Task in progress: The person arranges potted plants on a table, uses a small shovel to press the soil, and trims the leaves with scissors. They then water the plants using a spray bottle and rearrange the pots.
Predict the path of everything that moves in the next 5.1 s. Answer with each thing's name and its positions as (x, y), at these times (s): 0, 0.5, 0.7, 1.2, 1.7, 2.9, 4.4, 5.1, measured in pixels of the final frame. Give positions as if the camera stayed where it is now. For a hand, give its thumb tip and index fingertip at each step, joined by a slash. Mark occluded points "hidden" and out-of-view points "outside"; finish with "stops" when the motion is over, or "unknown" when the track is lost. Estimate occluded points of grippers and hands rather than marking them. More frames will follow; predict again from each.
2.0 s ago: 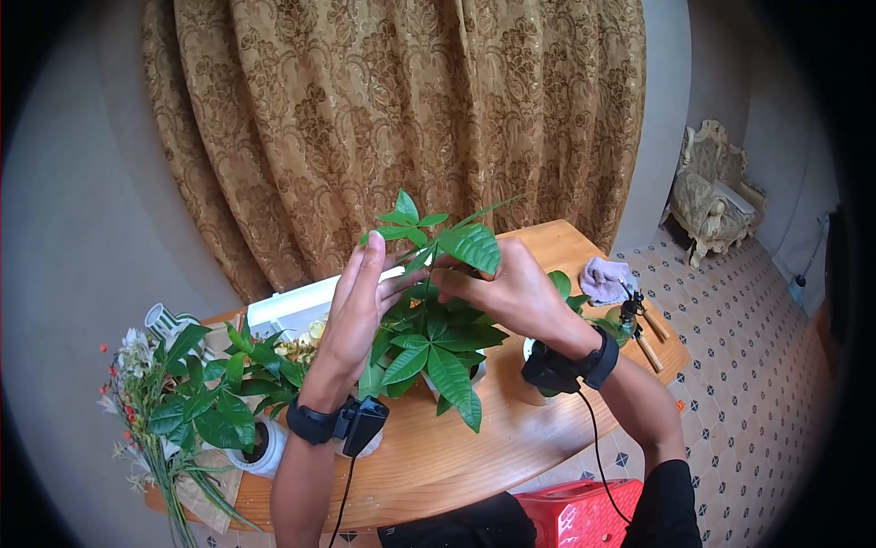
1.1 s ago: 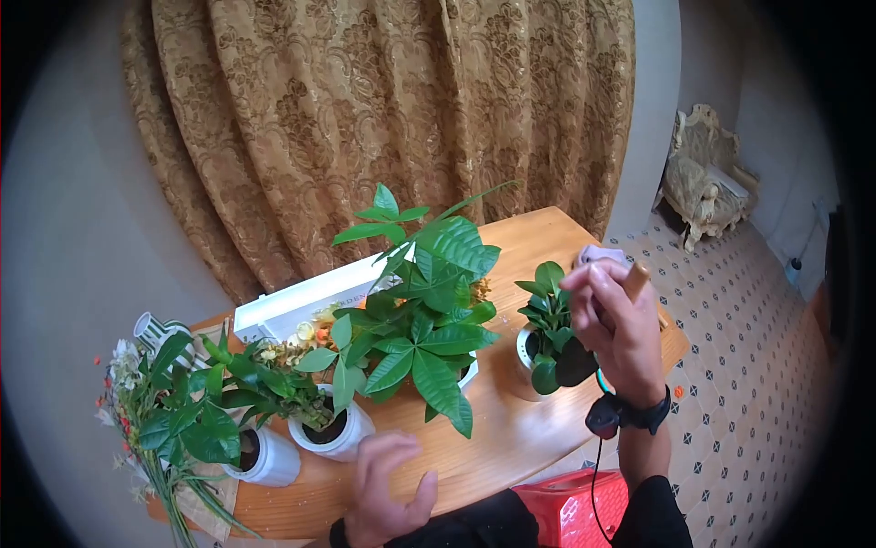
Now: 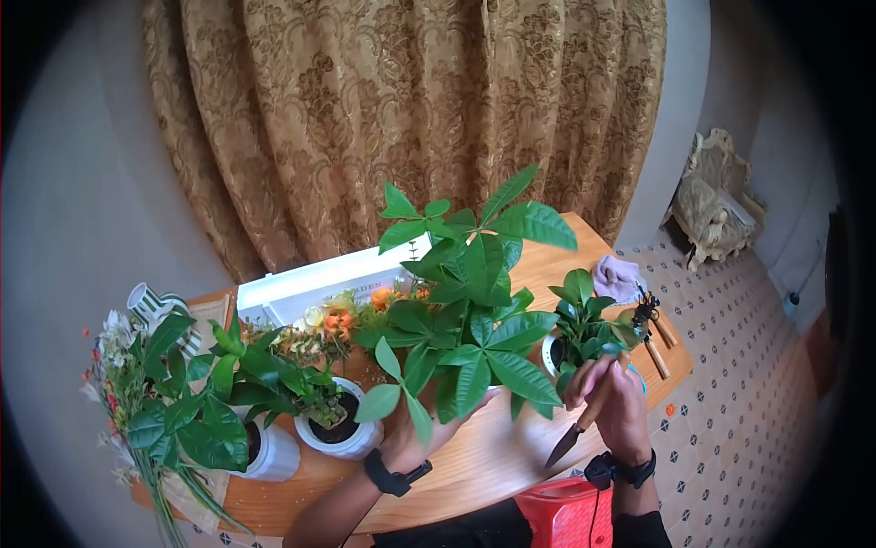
money tree in white pot: (468, 326) (474, 329) (477, 327) (485, 335) (493, 331) (476, 322) (480, 316) (481, 315)
small wooden-handled shovel: (586, 416) (579, 426) (579, 430) (576, 436) (578, 437) (586, 424) (558, 400) (559, 393)
left hand: (492, 396)/(482, 371) (467, 405)/(462, 384) (470, 403)/(463, 383) (481, 412)/(472, 391) (496, 394)/(486, 354) (495, 383)/(468, 339) (481, 392)/(459, 343) (480, 392)/(458, 341)
right hand: (619, 361)/(586, 389) (612, 376)/(581, 403) (614, 379)/(584, 403) (615, 383)/(585, 406) (611, 390)/(583, 411) (636, 379)/(608, 400) (540, 400)/(548, 387) (540, 394)/(550, 382)

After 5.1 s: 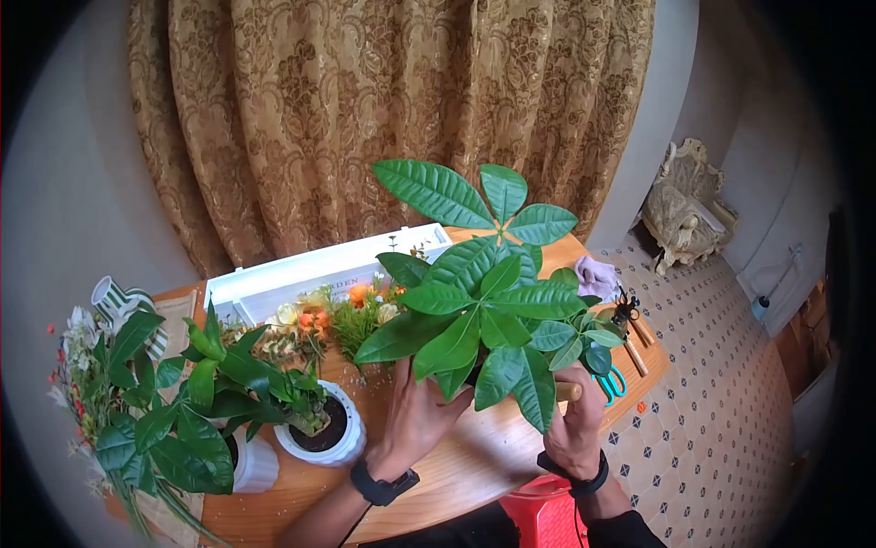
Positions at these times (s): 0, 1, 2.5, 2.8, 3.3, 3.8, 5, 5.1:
money tree in white pot: (482, 312) (453, 312) (485, 314) (484, 314) (487, 311) (492, 322) (486, 324) (485, 325)
small wooden-handled shovel: (558, 390) (547, 390) (554, 375) (546, 375) (575, 384) (544, 414) (553, 424) (554, 416)
left hand: (471, 392)/(448, 340) (474, 389)/(455, 336) (464, 393)/(441, 339) (465, 392)/(438, 337) (470, 392)/(428, 345) (460, 406)/(445, 371) (467, 401)/(469, 372) (463, 402)/(464, 377)
right hand: (538, 392)/(549, 380) (529, 396)/(541, 380) (534, 378)/(543, 361) (527, 379)/(537, 363) (616, 388)/(609, 375) (567, 430)/(578, 413) (517, 417)/(535, 400) (518, 409)/(535, 393)

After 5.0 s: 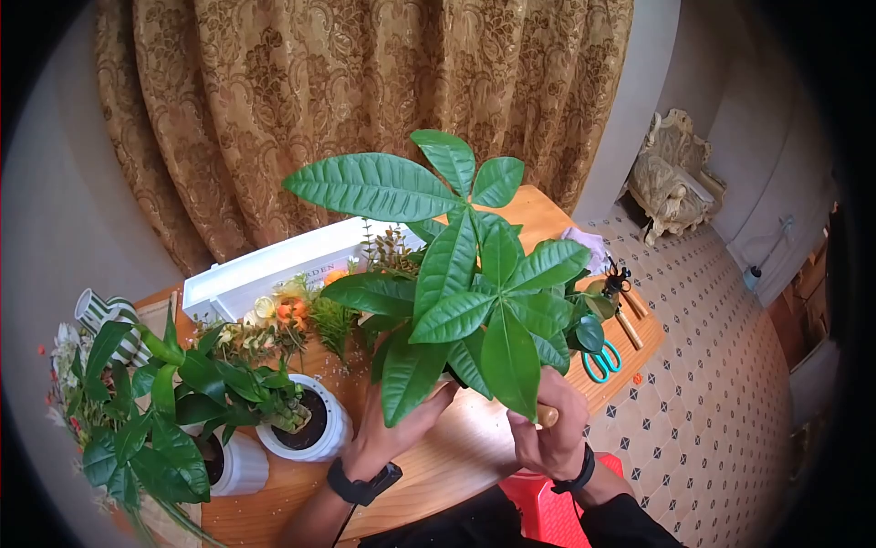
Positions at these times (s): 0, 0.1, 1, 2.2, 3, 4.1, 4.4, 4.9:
money tree in white pot: (465, 304) (465, 305) (470, 305) (464, 302) (453, 307) (440, 301) (442, 296) (445, 295)
small wooden-handled shovel: (542, 412) (543, 404) hidden (567, 412) (540, 400) (646, 389) (601, 354) (596, 295)
left hand: (451, 388)/(451, 357) (447, 389)/(446, 362) (453, 395)/(450, 370) (452, 385)/(450, 352) (449, 391)/(440, 360) (460, 387)/(438, 363) (465, 389)/(431, 351) (464, 391)/(437, 357)
right hand: (502, 406)/(520, 388) (503, 397)/(520, 380) (496, 376)/(508, 354) (608, 430)/(604, 407) (563, 406)/(556, 394) (671, 331)/(649, 344) (580, 284)/(553, 282) (562, 246)/(531, 218)

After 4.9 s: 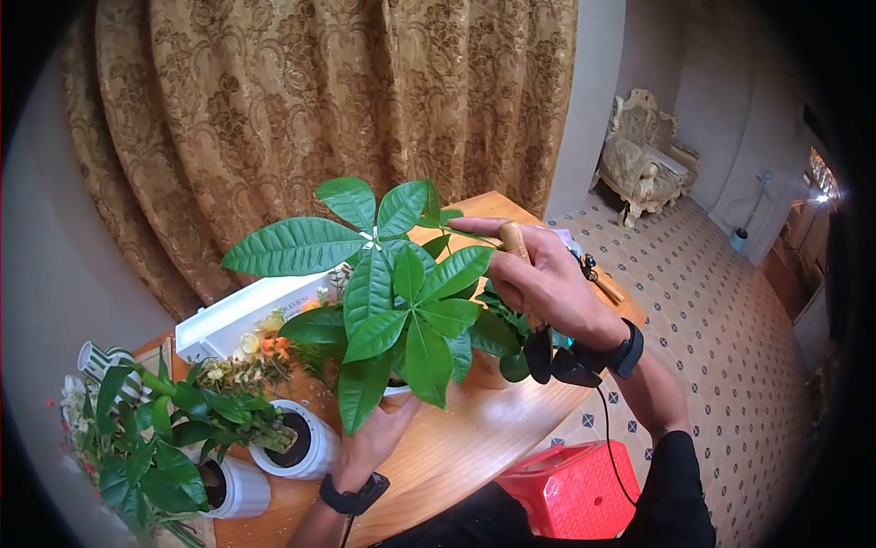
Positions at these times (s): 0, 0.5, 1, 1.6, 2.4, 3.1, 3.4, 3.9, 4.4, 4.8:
small wooden-handled shovel: (527, 295) (538, 298) (553, 300) (546, 347) (523, 267) (495, 238) (503, 248) (543, 283) (615, 308) (611, 378)
right hand: (481, 255)/(456, 233) (490, 280)/(479, 257) (509, 278)/(495, 258) (498, 300)/(496, 316) (474, 255)/(461, 245) (448, 240)/(460, 240) (457, 253)/(463, 251) (484, 254)/(483, 249) (568, 235)/(552, 235) (627, 295)/(593, 318)

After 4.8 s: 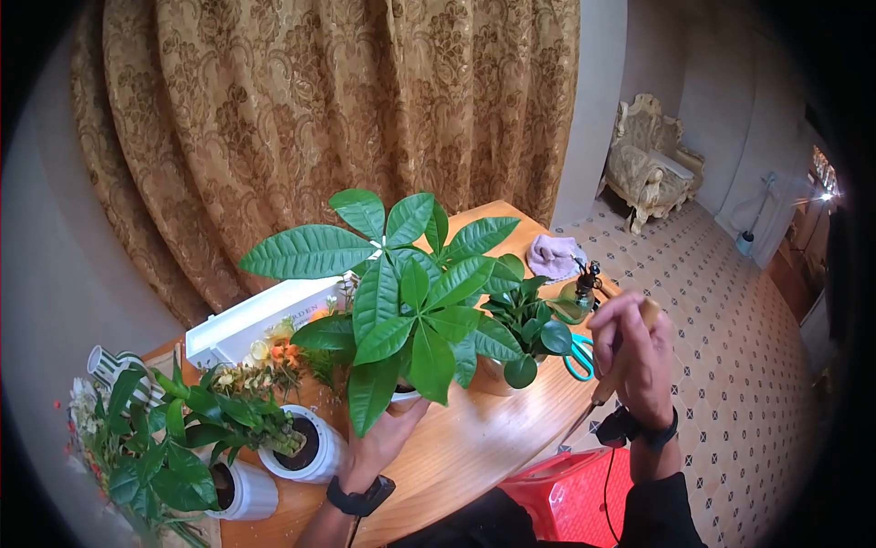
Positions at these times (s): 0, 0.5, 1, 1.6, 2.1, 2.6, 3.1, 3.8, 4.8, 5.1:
money tree in white pot: (405, 315) (415, 319) (424, 318) (427, 318) (427, 316) (425, 315) (425, 318) (425, 317) stops
small wooden-handled shovel: (609, 384) (525, 399) (467, 397) (460, 393) (468, 386) (460, 390) (479, 384) (457, 385) (486, 391) (486, 356)
left hand: (434, 403)/(408, 378) (424, 404)/(410, 382) (425, 407)/(408, 375) (421, 408)/(399, 364) (420, 408)/(402, 366) (416, 400)/(409, 375) (417, 403)/(403, 373) (419, 409)/(401, 367) (416, 400)/(409, 379) (415, 396)/(409, 376)
right hand: (625, 304)/(593, 326) (534, 410)/(537, 390) (464, 410)/(464, 378) (446, 401)/(447, 365) (449, 395)/(443, 367) (449, 395)/(446, 368) (460, 391)/(458, 362) (452, 397)/(451, 360) (477, 403)/(478, 367) (478, 380)/(475, 347)

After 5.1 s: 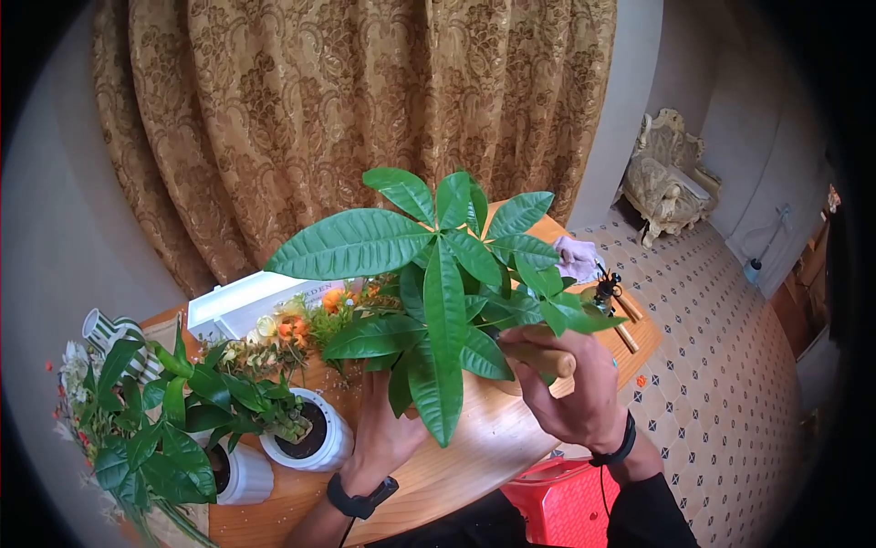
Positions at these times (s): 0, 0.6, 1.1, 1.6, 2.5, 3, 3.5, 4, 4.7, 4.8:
small wooden-handled shovel: (527, 353) (534, 336) (530, 319) (526, 299) (514, 291) (540, 282) (540, 286) (541, 302) stops
left hand: (434, 389)/(431, 367) (436, 395)/(427, 367) (438, 397)/(426, 360) (437, 399)/(426, 360) (449, 396)/(418, 347) (448, 413)/(409, 347) (445, 410)/(408, 350) (448, 409)/(405, 350) (447, 408)/(419, 357) (446, 409)/(418, 357)
right hand: (513, 378)/(520, 343) (522, 357)/(524, 327) (534, 341)/(530, 306) (526, 319)/(519, 281) (504, 314)/(482, 269) (513, 303)/(497, 262) (503, 309)/(484, 275) (498, 325)/(483, 288) (499, 327)/(476, 273) (495, 319)/(475, 272)

